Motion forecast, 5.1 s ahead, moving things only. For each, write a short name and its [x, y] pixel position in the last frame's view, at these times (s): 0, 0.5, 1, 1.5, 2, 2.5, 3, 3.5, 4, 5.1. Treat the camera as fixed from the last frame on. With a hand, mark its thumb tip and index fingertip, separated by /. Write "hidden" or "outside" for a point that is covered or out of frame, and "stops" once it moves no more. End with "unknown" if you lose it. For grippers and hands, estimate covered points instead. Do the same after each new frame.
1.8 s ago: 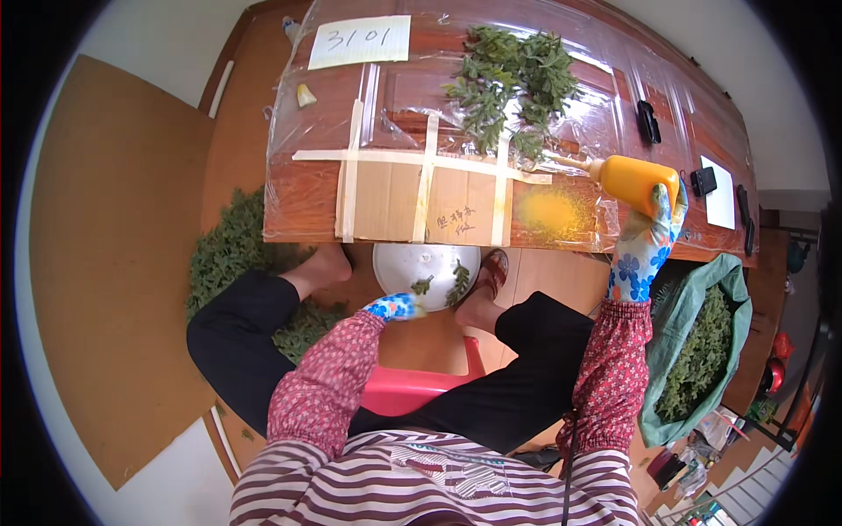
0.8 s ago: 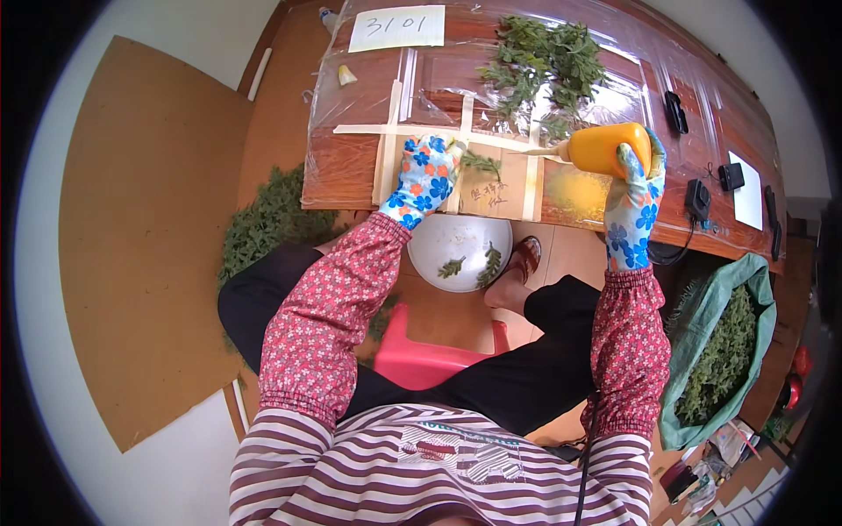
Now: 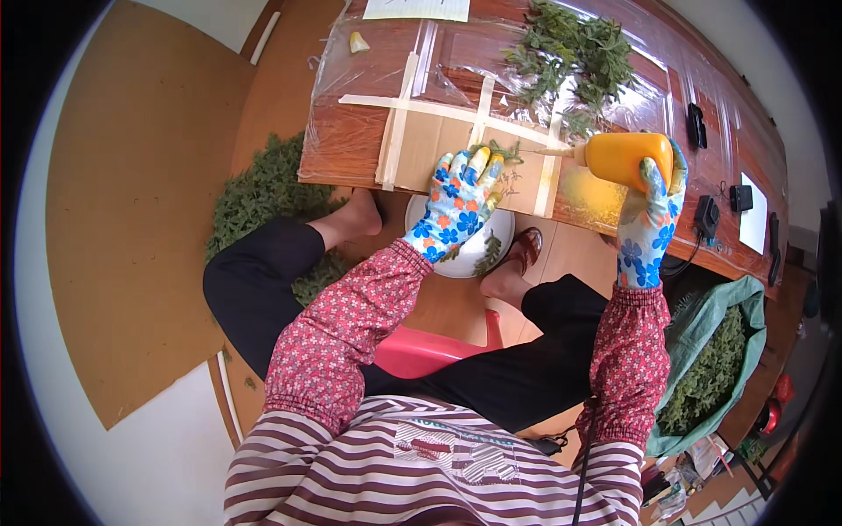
yellow squeeze bottle: [628, 159] [633, 162] [644, 165] [600, 143] [585, 136] [591, 144] [588, 141] [596, 149] [595, 149] [607, 157]
green artificial sprig: [501, 153] [504, 153] [515, 151] [513, 146] [513, 144] [514, 143] hidden hidden hidden [518, 143]
left hand: [493, 197]/[496, 163] [504, 207]/[506, 169] [518, 196]/[516, 151] [520, 197]/[519, 153] unknown
right hand: [650, 162]/[664, 142] [657, 164]/[668, 144] [670, 169]/[680, 152] [614, 145]/[637, 117] [594, 137]/[621, 108] [596, 145]/[625, 118] [596, 144]/[624, 116] [599, 153]/[630, 123] [600, 153]/[631, 125] [618, 161]/[646, 136]

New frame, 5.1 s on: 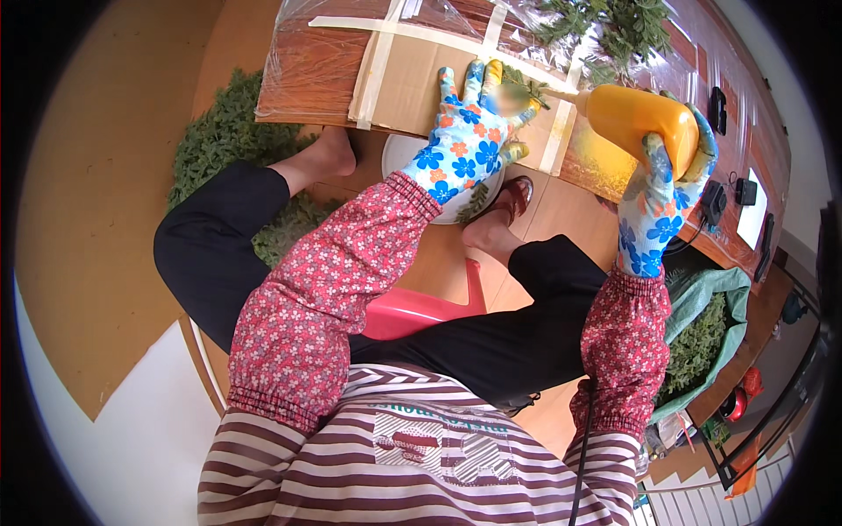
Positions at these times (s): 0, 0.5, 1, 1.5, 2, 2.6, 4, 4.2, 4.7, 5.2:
yellow squeeze bottle: [639, 125] [652, 133] [657, 141] [650, 133] [682, 153] [707, 172] [688, 161] [684, 156] [683, 156] [671, 152]
green artificial sprig: [524, 85] [533, 87] [525, 85] [524, 85] [510, 125] hidden [470, 180] [470, 180] [470, 180] hidden
green artificial sprig: hidden hidden hidden hidden hidden hidden [517, 99] [517, 99] [497, 111] [509, 108]
left hand: [523, 143]/[533, 102] [525, 142]/[537, 102] [521, 142]/[535, 102] [521, 139]/[532, 101] [467, 159]/[484, 135] [494, 175]/[507, 162] [436, 14]/outside [478, 90]/[462, 76] [468, 95]/[475, 75] [506, 169]/[499, 111]
right hand: [654, 133]/[688, 115] [658, 138]/[691, 122] [672, 149]/[701, 135] [668, 138]/[699, 124] [694, 170]/[724, 159] [724, 186]/[738, 180] [711, 175]/[727, 163] [703, 170]/[722, 159] [710, 175]/[723, 158] [701, 173]/[713, 147]

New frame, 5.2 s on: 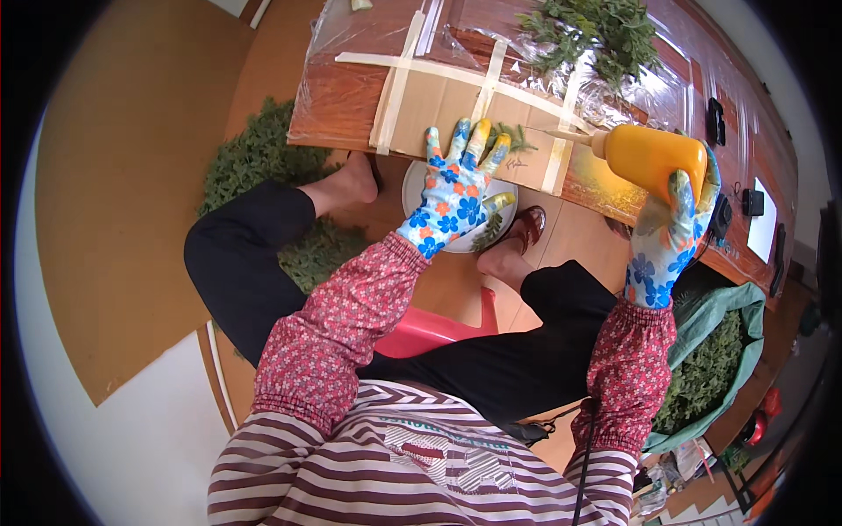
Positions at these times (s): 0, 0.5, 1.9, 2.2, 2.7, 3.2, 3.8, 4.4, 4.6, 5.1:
yellow squeeze bottle: [654, 159] [611, 146] [607, 141] [622, 143] [619, 142] [632, 143] [631, 147] [634, 145] [640, 146] [668, 163]
green artificial sprig: [508, 137] [500, 137] [497, 140] [498, 138] [497, 141] [498, 140] [496, 141] [504, 141] [493, 141] [483, 184]
left hand: [509, 194]/[499, 140] [507, 195]/[510, 144] [495, 197]/[513, 152] [493, 194]/[512, 151] [494, 196]/[510, 153] [498, 197]/[514, 155] [490, 201]/[512, 158] [490, 197]/[519, 157] [493, 198]/[507, 155] [446, 187]/[466, 177]
right hand: [683, 173]/[695, 147] [640, 150]/[657, 119] [628, 136]/[647, 115] [643, 142]/[661, 121] [637, 140]/[654, 119] [655, 142]/[671, 124] [659, 146]/[672, 127] [655, 142]/[673, 126] [665, 147]/[677, 131] [680, 171]/[703, 159]

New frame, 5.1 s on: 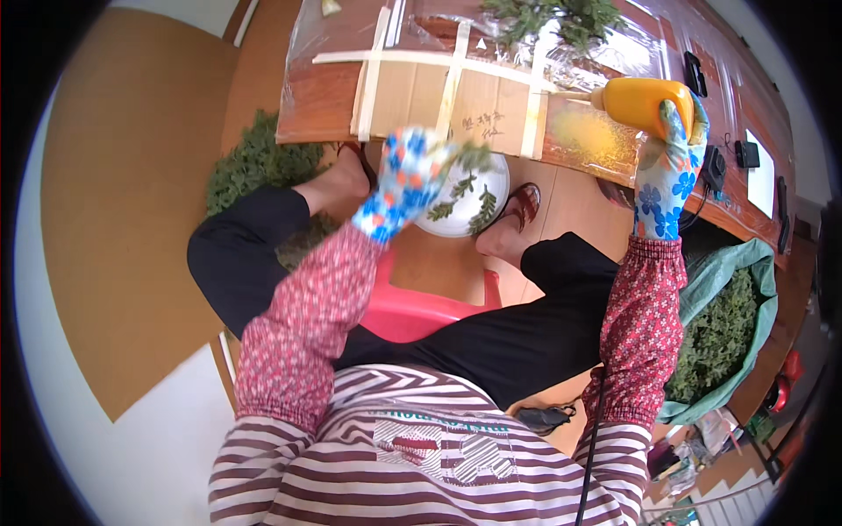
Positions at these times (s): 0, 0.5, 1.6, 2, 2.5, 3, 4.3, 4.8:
yellow squeeze bottle: [646, 105] [650, 104] [629, 102] [629, 100] [637, 104] [630, 101] [627, 94] [637, 102]
green artificial sprig: [471, 156] [448, 175] stops
left hand: [436, 163]/[453, 151] [462, 116]/[468, 101] [485, 152]/[483, 106] [456, 126]/[453, 95] [497, 115]/[499, 85] [478, 148]/[478, 114] [466, 94]/[473, 64] [470, 78]/[470, 73]
right hand: [658, 109]/[681, 96] [675, 108]/[687, 96] [653, 101]/[667, 87] [654, 99]/[668, 86] [664, 105]/[675, 88] [658, 101]/[667, 84] [643, 95]/[664, 76] [653, 103]/[673, 89]

